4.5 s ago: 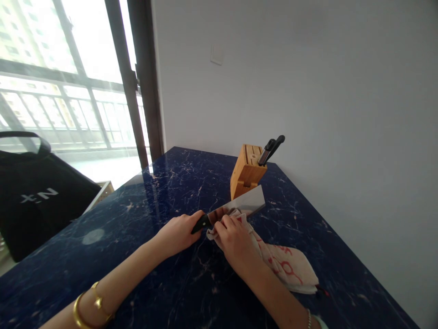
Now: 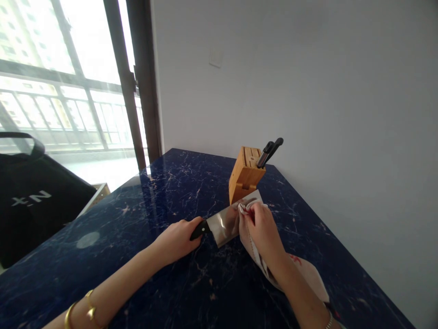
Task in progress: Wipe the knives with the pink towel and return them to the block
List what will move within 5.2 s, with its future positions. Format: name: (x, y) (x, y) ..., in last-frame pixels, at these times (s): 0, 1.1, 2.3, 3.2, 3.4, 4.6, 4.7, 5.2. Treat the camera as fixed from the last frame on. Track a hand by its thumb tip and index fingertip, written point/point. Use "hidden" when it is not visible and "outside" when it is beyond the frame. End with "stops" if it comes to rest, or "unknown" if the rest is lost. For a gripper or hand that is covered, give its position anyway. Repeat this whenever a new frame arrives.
pale pink towel with red pattern: (270, 263) (271, 260) (270, 262) (271, 261) (271, 261) (274, 255) stops
right hand: (248, 212)/(248, 215) (221, 223)/(225, 225) (225, 229)/(225, 229) (226, 226)/(226, 224) (225, 225)/(225, 224) (266, 202)/(271, 202) (265, 205)/(270, 205) (269, 202)/(273, 203)

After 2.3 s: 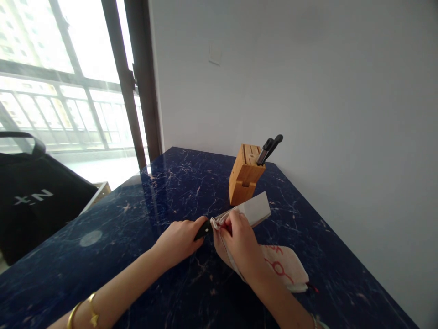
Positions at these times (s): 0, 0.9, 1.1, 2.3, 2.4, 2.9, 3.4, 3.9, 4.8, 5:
pale pink towel with red pattern: (270, 258) (270, 257) (270, 258) (274, 251) (274, 251) (276, 250) (275, 255) (271, 259) (268, 263) (266, 265)
right hand: (225, 226)/(225, 227) (226, 223)/(225, 221) (225, 222)/(225, 221) (265, 199)/(271, 199) (265, 202)/(270, 203) (268, 199)/(273, 201) (270, 208)/(273, 209) (264, 215)/(265, 215) (253, 217)/(254, 218) (242, 225)/(242, 225)

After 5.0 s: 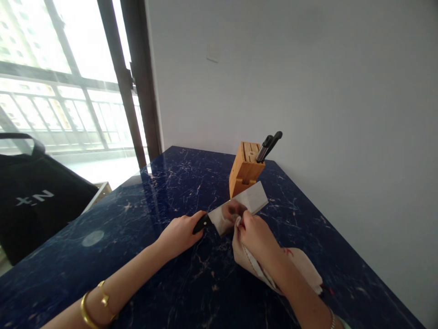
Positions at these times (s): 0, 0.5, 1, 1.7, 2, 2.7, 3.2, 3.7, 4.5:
pale pink towel with red pattern: (267, 261) (281, 262) (264, 259) (269, 259) (260, 258) (262, 255) (269, 251) (280, 261) (276, 260)
right hand: (243, 222)/(243, 222) (225, 231)/(226, 234) (250, 208)/(251, 212) (238, 215)/(235, 218) (243, 214)/(253, 211) (249, 210)/(252, 218) (265, 203)/(268, 207) (228, 218)/(229, 212) (221, 218)/(215, 219)

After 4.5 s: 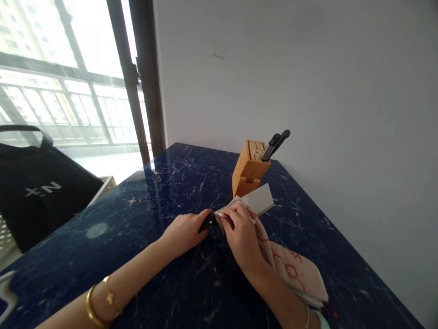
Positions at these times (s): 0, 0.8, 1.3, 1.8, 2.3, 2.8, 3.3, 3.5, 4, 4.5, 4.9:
steel cleaver with black handle: (237, 209) (240, 210) (240, 208) (240, 208) (243, 210) (243, 208) (243, 208) (244, 209) (244, 210) (248, 215) (248, 208)
left hand: (205, 228)/(212, 215) (207, 230)/(211, 219) (208, 228)/(213, 216) (209, 227)/(213, 216) (211, 231)/(215, 220) (210, 231)/(215, 218) (210, 230)/(215, 218) (209, 230)/(216, 217) (209, 231)/(216, 219) (210, 231)/(214, 223) (208, 229)/(212, 222)
right hand: (224, 215)/(219, 216) (225, 216)/(220, 218) (225, 217)/(222, 221) (225, 217)/(222, 221) (225, 216)/(222, 218) (226, 217)/(223, 221) (229, 222)/(227, 228) (229, 220)/(225, 224) (228, 223)/(227, 229) (228, 221)/(225, 224) (226, 221)/(222, 224)

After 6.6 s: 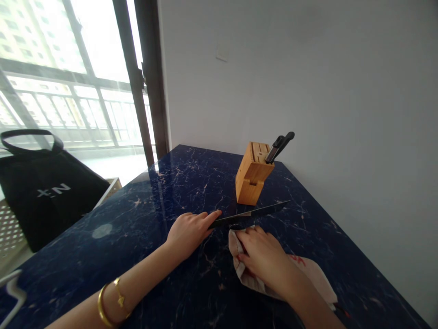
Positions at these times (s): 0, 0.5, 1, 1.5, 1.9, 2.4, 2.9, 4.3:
steel cleaver with black handle: (245, 215) (246, 222) (250, 225) (242, 216) (243, 216) (246, 215) (243, 207) (244, 209)
pale pink towel with red pattern: (281, 270) (299, 283) (307, 270) (305, 266) (274, 246) (258, 243) (255, 242) (253, 250)
left hand: (216, 228)/(221, 212) (227, 234)/(222, 216) (225, 232)/(215, 234) (219, 231)/(211, 225) (216, 232)/(209, 226) (218, 234)/(217, 226) (217, 227)/(212, 222) (219, 230)/(212, 224)
right hand: (244, 251)/(236, 240) (282, 249)/(277, 248) (295, 223)/(292, 224) (291, 220)/(288, 222) (269, 210)/(268, 211) (247, 207)/(244, 196) (246, 208)/(242, 199) (235, 217)/(232, 211)

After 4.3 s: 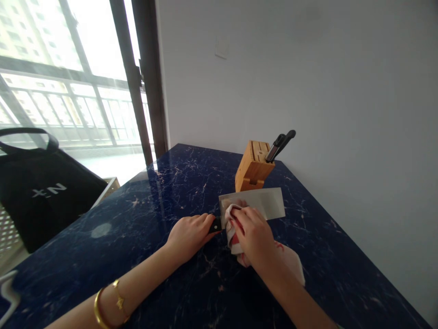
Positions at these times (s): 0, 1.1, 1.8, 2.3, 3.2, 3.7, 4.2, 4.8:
steel cleaver with black handle: (244, 208) (247, 218) (248, 220) (249, 224) (250, 226) (248, 222) (245, 218) (242, 214)
pale pink towel with red pattern: (253, 250) (254, 248) (253, 250) (255, 252) (249, 256) (248, 258) (251, 262) (253, 269)
left hand: (219, 231)/(212, 224) (219, 239)/(222, 219) (217, 240)/(221, 221) (216, 241)/(222, 224) (220, 242)/(222, 229) (221, 241)/(220, 228) (219, 238)/(217, 225) (215, 234)/(216, 221)
right hand: (235, 217)/(232, 211) (242, 210)/(237, 203) (246, 210)/(244, 203) (247, 208)/(247, 213) (236, 211)/(234, 212) (234, 217)/(231, 217) (236, 218)/(235, 220) (236, 228)/(230, 229)

